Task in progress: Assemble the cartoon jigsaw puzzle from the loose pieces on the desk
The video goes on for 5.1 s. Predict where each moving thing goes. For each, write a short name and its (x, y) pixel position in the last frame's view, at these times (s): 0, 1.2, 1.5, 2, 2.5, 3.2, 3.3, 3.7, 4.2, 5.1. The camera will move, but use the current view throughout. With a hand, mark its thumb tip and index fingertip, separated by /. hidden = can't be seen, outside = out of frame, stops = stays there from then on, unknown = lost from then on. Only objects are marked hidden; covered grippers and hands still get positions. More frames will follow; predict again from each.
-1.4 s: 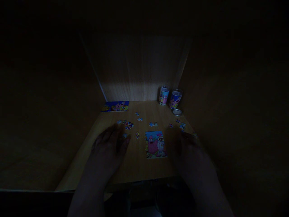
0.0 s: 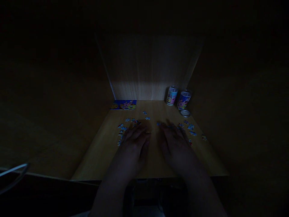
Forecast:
yellow patterned jigsaw piece: (145, 134) (145, 134) (145, 134) (145, 134) (145, 134) (145, 134) (145, 134) (145, 135) (146, 139) (151, 142)
left hand: (147, 142)/(152, 136) (150, 150)/(151, 150) (149, 149)/(150, 148) (150, 152)/(152, 150) (153, 153)/(156, 154) (128, 133)/(129, 132) (129, 133)/(131, 131) (142, 139)/(147, 131) (143, 141)/(145, 139) (149, 145)/(152, 144)
right hand: (165, 141)/(160, 127) (163, 143)/(159, 143) (162, 143)/(159, 142) (162, 142)/(159, 142) (162, 142)/(159, 142) (162, 142)/(158, 142) (162, 142)/(158, 142) (162, 143)/(158, 142) (160, 143)/(158, 142) (159, 145)/(157, 143)

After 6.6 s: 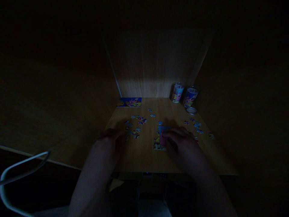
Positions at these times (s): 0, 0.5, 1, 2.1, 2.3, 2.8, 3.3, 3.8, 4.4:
left hand: (122, 138)/(126, 137) (132, 141)/(132, 144) (152, 136)/(158, 137) (153, 135)/(156, 137) (153, 136)/(157, 139) (151, 137)/(156, 138) (152, 136)/(156, 137) (132, 128)/(133, 128) (134, 129)/(135, 129)
right hand: (165, 140)/(162, 138) (165, 140)/(162, 139) (164, 142)/(161, 141) (165, 142)/(161, 140) (163, 142)/(161, 140) (164, 142)/(160, 139) (165, 142)/(161, 141) (175, 135)/(171, 133) (201, 139)/(196, 141)

